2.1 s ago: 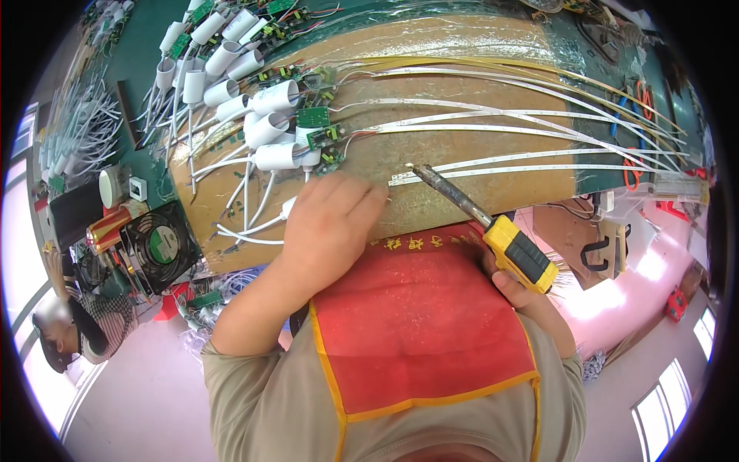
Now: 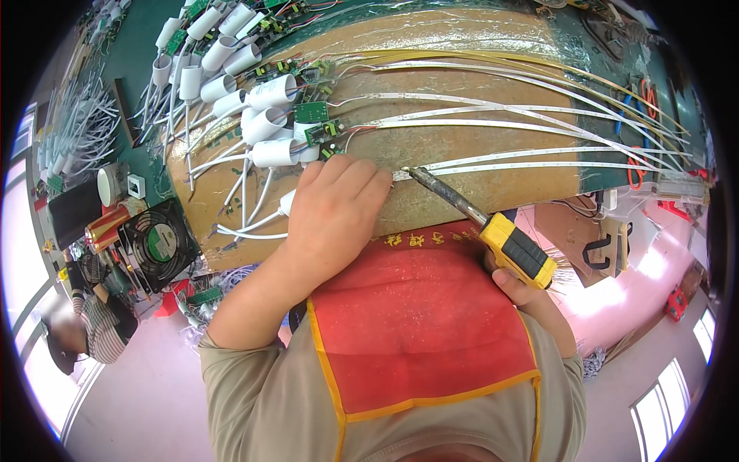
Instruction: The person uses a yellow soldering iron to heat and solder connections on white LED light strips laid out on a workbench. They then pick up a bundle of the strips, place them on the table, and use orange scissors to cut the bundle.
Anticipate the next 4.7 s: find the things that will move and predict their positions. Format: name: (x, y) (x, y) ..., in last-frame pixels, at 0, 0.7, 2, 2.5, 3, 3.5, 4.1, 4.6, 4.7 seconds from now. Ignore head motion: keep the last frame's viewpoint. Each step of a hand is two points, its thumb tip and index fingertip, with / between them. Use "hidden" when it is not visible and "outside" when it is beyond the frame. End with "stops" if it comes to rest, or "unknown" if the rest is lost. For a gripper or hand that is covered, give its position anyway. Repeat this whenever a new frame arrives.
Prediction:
yellow soldering iron: (503, 238) (504, 238) (497, 228) stops
left hand: (374, 196)/(384, 179) (373, 196)/(384, 177) (370, 176)/(380, 165) (373, 173)/(383, 161) (373, 172)/(382, 162) (373, 171)/(383, 160) (374, 177)/(381, 163) (373, 170)/(383, 160) (373, 170)/(383, 160)
right hand: (487, 273)/(493, 269) (488, 273)/(494, 268) (484, 265)/(483, 243) (483, 266)/(483, 239) stops

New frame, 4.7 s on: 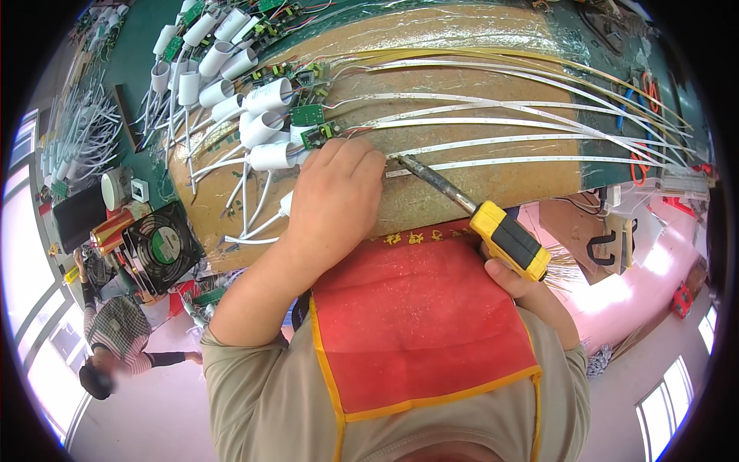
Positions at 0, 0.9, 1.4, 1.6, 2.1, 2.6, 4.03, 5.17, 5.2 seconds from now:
yellow soldering iron: (495, 228) (496, 227) (502, 228) (503, 230) (503, 229) (503, 228) (497, 226) (508, 222) (512, 221)
right hand: (483, 266)/(480, 237) (483, 267)/(480, 239) (487, 264)/(489, 250) (488, 264)/(492, 254) (487, 264)/(489, 250) (488, 263)/(489, 245) (485, 265)/(482, 237) (489, 261)/(490, 248) (490, 261)/(491, 248)

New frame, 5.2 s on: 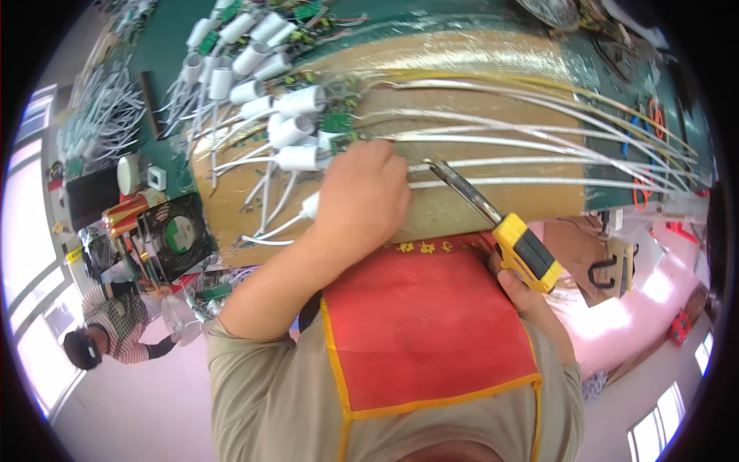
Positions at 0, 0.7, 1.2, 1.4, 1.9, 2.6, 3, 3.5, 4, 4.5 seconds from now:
yellow soldering iron: (516, 238) (557, 171) (561, 171) (555, 179) (555, 190) (507, 246) (502, 246) (501, 245) (534, 233) (647, 122)
white LED strip: (552, 159) (536, 168) (536, 168) (536, 168) (536, 168) (539, 159) (537, 159) (539, 159) (543, 159) (535, 158)
left hand: (395, 179)/(396, 173) (412, 177)/(409, 169) (411, 174)/(406, 166) (399, 175)/(398, 168) (392, 181)/(395, 167) (393, 173)/(393, 169) stops
right hand: (494, 275)/(495, 263) (535, 209)/(536, 168) (533, 208)/(535, 164) (526, 216)/(529, 168) (528, 231)/(526, 174) (487, 278)/(489, 264) (486, 278)/(486, 251) (485, 274)/(486, 256) (506, 261)/(508, 253) (603, 118)/(605, 100)

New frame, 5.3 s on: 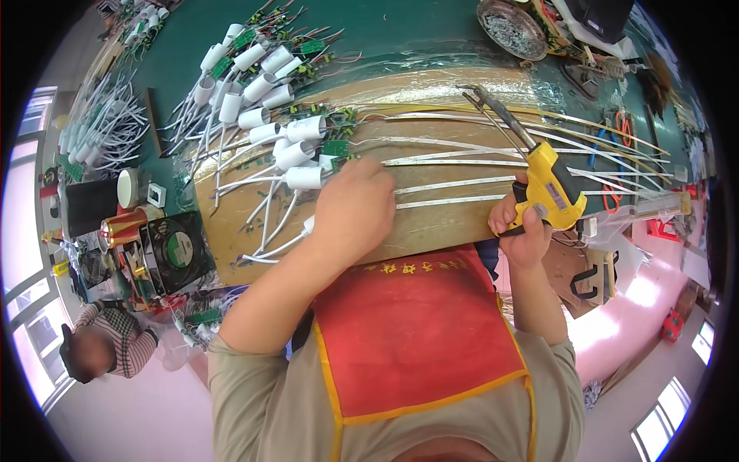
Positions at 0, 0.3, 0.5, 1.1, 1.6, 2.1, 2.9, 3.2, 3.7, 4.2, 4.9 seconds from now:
yellow soldering iron: (547, 173) (544, 176) (543, 176) (548, 177) (538, 176) (538, 182) (546, 181) (551, 180) (554, 180) (545, 183) (503, 260)
white end cap with driver board and cable: hidden hidden hidden hidden (248, 47) (271, 125) (303, 199) (296, 204) (304, 201) (312, 209) (305, 208)
left hand: (387, 191)/(385, 191) (386, 191)/(384, 192) (387, 192)/(384, 192) (397, 201)/(391, 192) (285, 43)/(284, 24) (286, 125)/(303, 93) (367, 230)/(374, 219) (355, 238)/(365, 222) (364, 230)/(371, 220) (375, 229)/(387, 217) (370, 219)/(384, 208)
right hand: (531, 212)/(515, 171) (526, 213)/(512, 173) (527, 214)/(512, 173) (529, 214)/(516, 174) (520, 211)/(510, 173) (517, 219)/(510, 175) (521, 222)/(509, 173) (528, 220)/(516, 172) (532, 220)/(520, 171) (520, 225)/(510, 175) (479, 296)/(481, 287)

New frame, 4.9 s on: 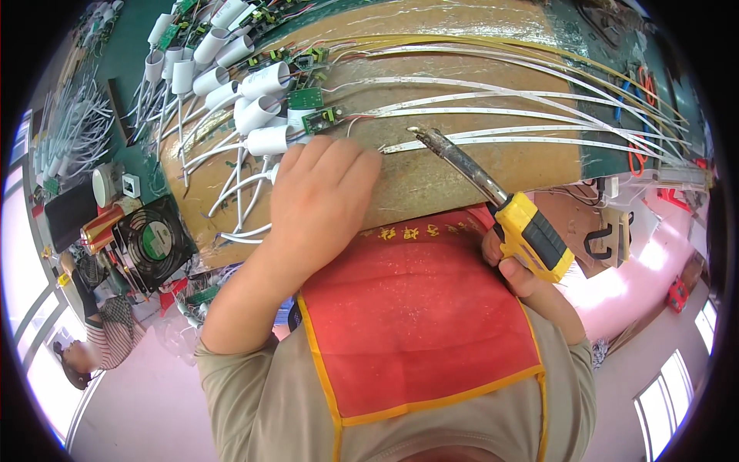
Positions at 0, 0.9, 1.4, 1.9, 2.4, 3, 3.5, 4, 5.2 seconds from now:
yellow soldering iron: (520, 222) (506, 227) (500, 228) (496, 225) (501, 225) (503, 226) (507, 226) (506, 228) (497, 227)
left hand: (358, 177)/(373, 164) (362, 159)/(373, 152) (359, 165)/(372, 156) (362, 171)/(372, 158) (365, 173)/(374, 160) (365, 173)/(373, 159) (364, 174)/(373, 160) (371, 169)/(378, 158) (367, 165)/(378, 156)

